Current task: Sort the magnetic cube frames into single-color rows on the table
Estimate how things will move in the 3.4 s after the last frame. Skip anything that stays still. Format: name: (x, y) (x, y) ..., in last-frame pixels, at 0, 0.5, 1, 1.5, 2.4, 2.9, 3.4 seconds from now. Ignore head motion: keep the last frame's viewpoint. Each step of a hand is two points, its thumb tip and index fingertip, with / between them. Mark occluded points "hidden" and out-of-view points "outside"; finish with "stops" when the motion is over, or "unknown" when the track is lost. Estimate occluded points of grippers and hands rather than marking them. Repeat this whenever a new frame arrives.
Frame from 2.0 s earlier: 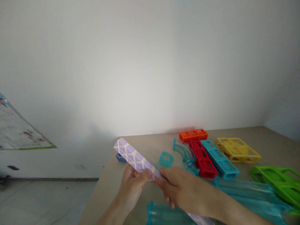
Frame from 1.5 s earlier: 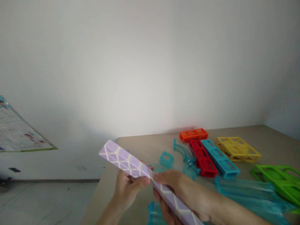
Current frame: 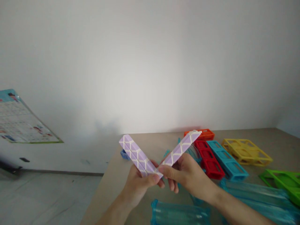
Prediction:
purple snake puzzle: (157, 171) (154, 170) (154, 172) (154, 166) (149, 158) (161, 167) (159, 154)
left hand: (159, 176)/(159, 170) (160, 174)/(155, 164) (163, 176)/(156, 159) (162, 199)/(171, 189) (168, 189)/(165, 167) (167, 182)/(166, 176) (146, 154)/(145, 150)
right hand: (158, 166)/(160, 178) (157, 165)/(161, 175) (159, 171)/(165, 174) (160, 197)/(160, 195) (157, 173)/(165, 179) (160, 160)/(162, 161) (170, 153)/(169, 135)

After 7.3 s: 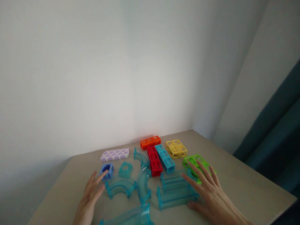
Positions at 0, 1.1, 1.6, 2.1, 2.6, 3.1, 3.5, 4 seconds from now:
yellow cube frames: (176, 149) (176, 149) (176, 149) (175, 146) (174, 140) (90, 189) (75, 189) (66, 197)
yellow cube frame: hidden hidden hidden hidden hidden hidden (87, 181) (94, 176)
green cube frames: (199, 167) (196, 162) (195, 162) stops
straight clear teal track: (129, 218) (157, 213) (160, 198) (161, 196) stops
straight clear teal track: (177, 197) (179, 183) (177, 179) stops
straight clear teal track: (176, 181) (176, 171) (176, 168) stops
curved clear teal track: (121, 186) (140, 178) (138, 172) stops
right hand: (190, 199)/(182, 175) (200, 181)/(190, 161) (198, 178)/(189, 163) (179, 153)/(177, 143) (173, 144)/(174, 133) (92, 207)/(96, 167) (95, 203)/(90, 177) (97, 183)/(97, 171)

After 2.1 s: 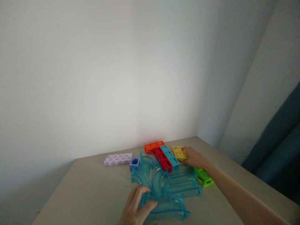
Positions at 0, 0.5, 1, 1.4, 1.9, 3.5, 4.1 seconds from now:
yellow cube frames: (180, 153) (178, 146) (94, 194) (79, 193) (70, 201) hidden (79, 196)
yellow cube frame: hidden hidden hidden (84, 186) (91, 182) (88, 169) (88, 169)
green cube frames: (203, 177) (203, 177) (203, 177) (203, 177) (203, 177) (203, 167) (108, 217)
left hand: (158, 222)/(156, 205) (142, 202)/(144, 191) (100, 181)/(103, 179) (84, 179)/(81, 175) (77, 180)/(79, 182) unknown
right hand: (184, 160)/(181, 149) (178, 151)/(178, 140) (95, 214)/(101, 172) (98, 210)/(94, 181) (100, 188)/(100, 175) (201, 171)/(203, 159) outside/(111, 200)

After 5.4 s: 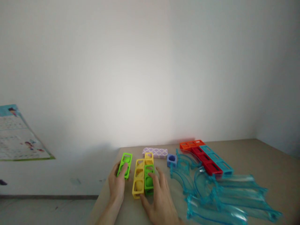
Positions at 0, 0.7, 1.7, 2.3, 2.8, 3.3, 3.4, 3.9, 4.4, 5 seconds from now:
yellow cube frames: (139, 177) (139, 177) (131, 181) (128, 184) (133, 184) (129, 183) (130, 183) (125, 179) (132, 164) (134, 165)
yellow cube frame: (149, 158) (149, 158) (149, 158) (143, 151) (139, 148) (145, 162) (147, 166) (149, 160) stops
green cube frames: (149, 178) (150, 180) (146, 184) (150, 185) (150, 185) (144, 181) (143, 181) (135, 177) (142, 175) (148, 165)
green cube frame: (125, 165) (123, 171) (124, 174) (125, 174) (121, 166) stops
light blue cube frames: (216, 159) (216, 159) (216, 159) (216, 159) (216, 159) (216, 159) (216, 159) (216, 159) (216, 159) (210, 153)
left hand: (128, 166)/(126, 161) (129, 168)/(126, 162) (131, 172)/(133, 165) (132, 173)/(132, 168) (133, 172)/(134, 162) (142, 187)/(142, 173) (141, 186)/(141, 173) (134, 182)/(137, 164) (135, 171)/(137, 165) (143, 179)/(142, 165)
right hand: (146, 194)/(148, 174) (159, 175)/(160, 171) (158, 195)/(151, 177) (140, 170)/(134, 167) (145, 150)/(146, 146) unknown

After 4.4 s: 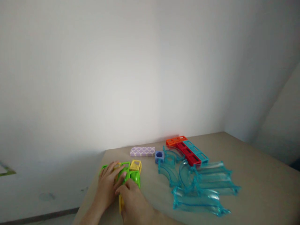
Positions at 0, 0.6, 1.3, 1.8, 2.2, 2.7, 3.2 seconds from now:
green cube frames: (130, 176) (134, 165) stops
orange cube frames: (177, 141) (177, 141) (180, 138) (177, 137) (177, 138) (177, 139) (165, 128)
red cube frames: (188, 154) (188, 154) (191, 151) (188, 150) (189, 150) (190, 150) (183, 142)
light blue cube frames: (196, 151) (191, 146) (199, 148) (195, 147) (196, 147) (196, 147) (186, 131)
left hand: (123, 173)/(125, 167) (131, 180)/(129, 166) (129, 178)/(130, 165) (128, 178)/(132, 168) (130, 180)/(134, 173) (127, 180)/(131, 174) (143, 153)/(138, 145)
right hand: (125, 216)/(116, 195) (187, 153)/(186, 144) (188, 146)/(190, 146) (185, 146)/(187, 143) unknown

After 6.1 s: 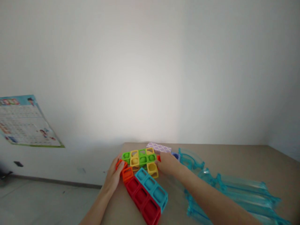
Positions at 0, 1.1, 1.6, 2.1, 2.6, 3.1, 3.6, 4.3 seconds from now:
orange cube frames: (125, 171) (128, 158) (123, 160) (123, 160) (123, 160) (123, 160) (123, 160) (122, 164)
red cube frames: (143, 201) (142, 209) (150, 189) (149, 195) (150, 189) (149, 180) stops
light blue cube frames: (152, 188) (147, 183) (135, 189) (134, 191) (130, 191) (130, 184) (128, 184) (133, 180)
left hand: (122, 161)/(123, 155) (132, 173)/(136, 166) (136, 183)/(135, 182) (143, 198)/(146, 189) (142, 199)/(138, 193) (140, 194)/(143, 180) (131, 171)/(131, 170) (129, 170)/(126, 159)
right hand: (157, 160)/(158, 159) (145, 217)/(148, 198) (144, 206)/(155, 179) (154, 207)/(151, 190) (154, 195)/(158, 180) (161, 187)/(157, 179) (126, 199)/(125, 193) (143, 146)/(142, 143)

